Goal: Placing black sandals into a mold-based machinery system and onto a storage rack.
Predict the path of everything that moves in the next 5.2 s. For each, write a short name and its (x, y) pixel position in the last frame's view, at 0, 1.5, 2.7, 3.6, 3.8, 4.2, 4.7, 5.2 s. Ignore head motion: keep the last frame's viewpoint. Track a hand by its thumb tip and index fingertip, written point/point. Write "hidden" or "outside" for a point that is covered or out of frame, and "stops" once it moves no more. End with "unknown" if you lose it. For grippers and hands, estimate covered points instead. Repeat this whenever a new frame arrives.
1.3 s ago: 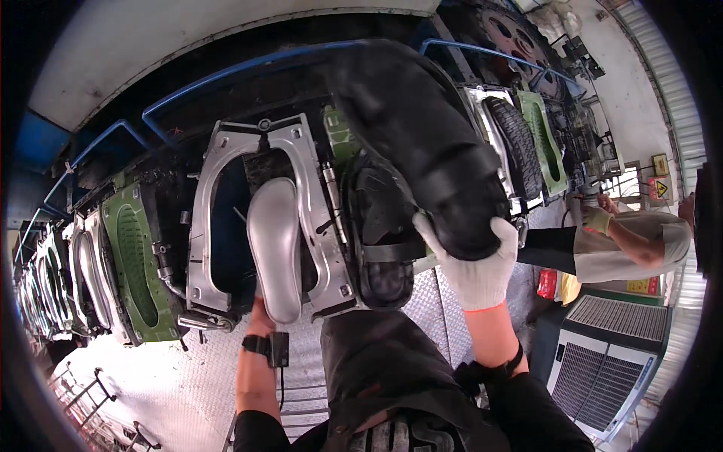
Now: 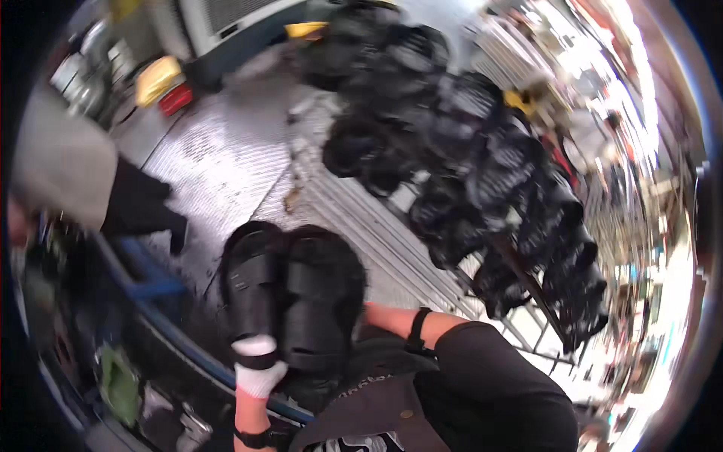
black strapped sandal: outside outside outside outside outside outside (81, 385) (57, 284)
left hand: (281, 351)/(269, 333) (344, 300)/(341, 292) (255, 451)/(258, 448) unknown
right hand: (327, 325)/(315, 313) (359, 296)/(347, 285) outside outside outside outside (68, 339)/(75, 343) (66, 247)/(75, 261)

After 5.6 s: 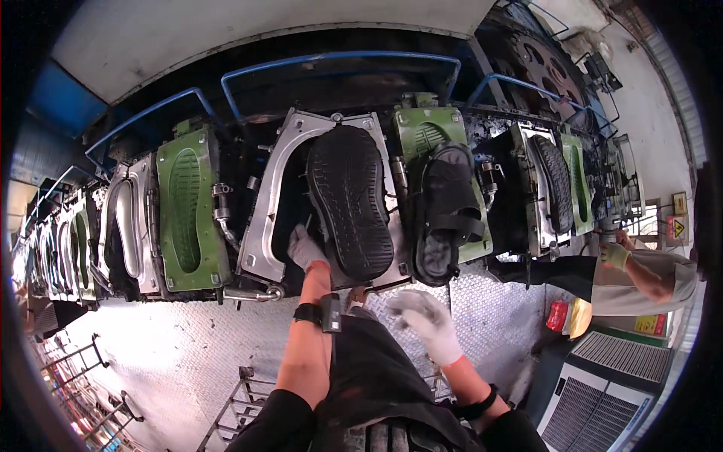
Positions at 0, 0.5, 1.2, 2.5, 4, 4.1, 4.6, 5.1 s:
black strapped sandal: (444, 212) (444, 212) (444, 212) (444, 212) (527, 408) (554, 406) (567, 396) hidden
black strapped sandal: (350, 201) (358, 190) (346, 196) (501, 219) (516, 418) (545, 415) (554, 407) hidden
hinged silver mold frame: hidden hidden hidden (541, 199) (541, 199) (541, 199) (541, 199) (516, 215)
left hand: (296, 223)/(300, 224) (346, 225)/(350, 214) (335, 269)/(343, 259) (349, 244)/(353, 238) (498, 405)/(494, 402) (522, 403)/(520, 402) (487, 325)/(479, 322) (481, 332)/(470, 333)
right hand: (403, 316)/(400, 294) (353, 262)/(360, 217) (332, 278)/(330, 242) (483, 285)/(484, 258) (450, 403)/(448, 400) (466, 401)/(465, 397) (532, 340)/(534, 328) (538, 256)/(558, 222)

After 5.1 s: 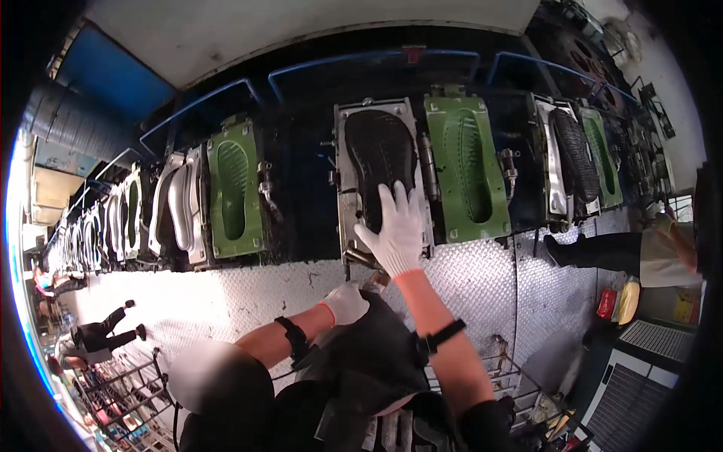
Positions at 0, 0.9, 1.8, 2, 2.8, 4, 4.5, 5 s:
black slide sandal: (381, 167) (373, 162) (498, 140) (575, 169) (607, 178) (607, 178) (621, 176) (628, 213)
black slide sandal: (574, 155) (574, 155) (574, 155) (574, 155) (574, 155) (642, 127) (619, 198) (624, 243)
silver shoe last: hidden hidden (369, 165) (366, 170) (351, 170) (351, 170) hidden hidden
silver shoe last: hidden hidden hidden hidden hidden (548, 190) (644, 153) (644, 153)
hinged silver mold frame: (347, 186) (308, 166) (308, 166) (308, 166) (308, 166) hidden hidden hidden
left hand: (358, 306)/(352, 305) (380, 198)/(378, 190) (346, 209)/(357, 208) (343, 227)/(350, 220) (477, 244)/(480, 239) (508, 237)/(501, 231) (601, 205)/(605, 199) (609, 217)/(606, 212)
right hand: (366, 224)/(386, 187) (369, 228)/(379, 193) (534, 200)/(517, 182) (596, 222)/(581, 204) (594, 235)/(582, 240) (646, 164)/(636, 146) (600, 233)/(599, 223) (597, 271)/(594, 254)

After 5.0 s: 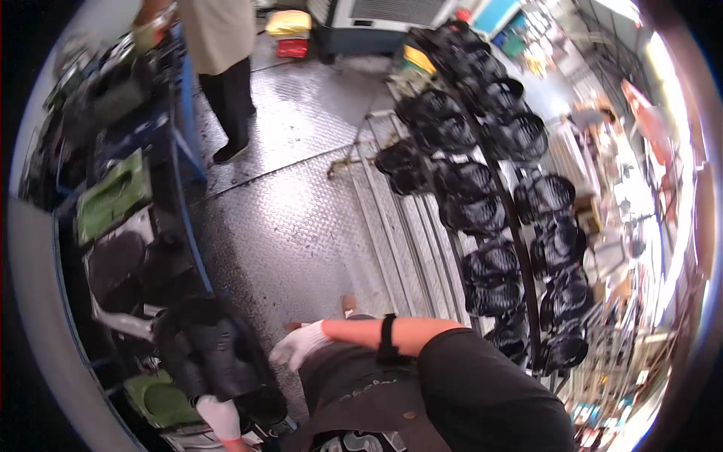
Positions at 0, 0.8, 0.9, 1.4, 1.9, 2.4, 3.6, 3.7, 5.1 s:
black slide sandal: (190, 353) (431, 220) (412, 204) (376, 222) hidden hidden hidden hidden hidden
black slide sandal: (237, 359) (452, 248) (435, 231) (388, 249) hidden hidden hidden hidden hidden
black slide sandal: (116, 271) (116, 271) (116, 271) (116, 271) (112, 295) (112, 298) (146, 76) (149, 77) (127, 72)
black slide sandal: hidden hidden hidden (115, 119) (115, 119) (115, 119) (115, 119) (115, 119) (118, 62)
left hand: (224, 391)/(221, 395) (445, 254)/(443, 255) (416, 241)/(415, 237) (226, 351)/(219, 351) (161, 299)/(157, 298) (177, 307)/(178, 304) (226, 231)/(235, 227) (217, 207)/(225, 203) (183, 171)/(185, 179)
right hand: (293, 371)/(270, 360) (402, 331)/(400, 320) (382, 311)/(378, 301) (246, 281)/(236, 270) (150, 297)/(118, 286) (144, 306)/(115, 296) (161, 63)/(154, 75) (161, 64)/(155, 76) (137, 34)/(128, 49)

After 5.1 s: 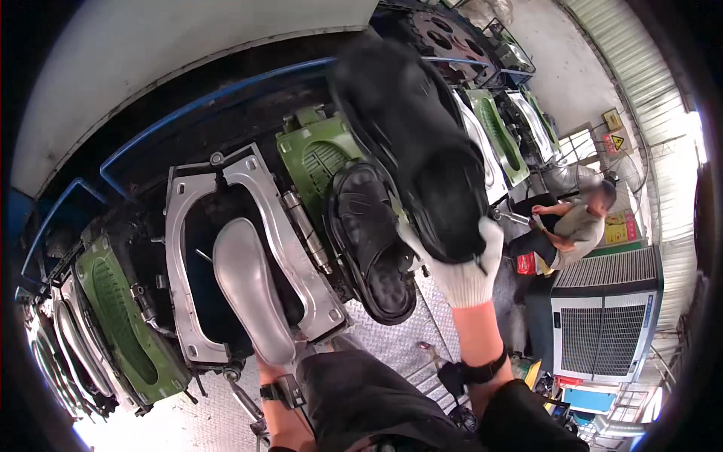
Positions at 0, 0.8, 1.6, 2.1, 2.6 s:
black slide sandal: (371, 240) (401, 238) outside hidden hidden
black slide sandal: (412, 153) (400, 224) outside hidden hidden
metal sandal storage rack: (456, 443) (456, 443) (456, 443) outside outside
left hand: (264, 344)/(264, 334) (381, 242)/(362, 229) (390, 446)/(398, 440) outside (480, 444)/(474, 441)
right hand: (489, 221)/(448, 180) (419, 286)/(411, 259) outside outside outside

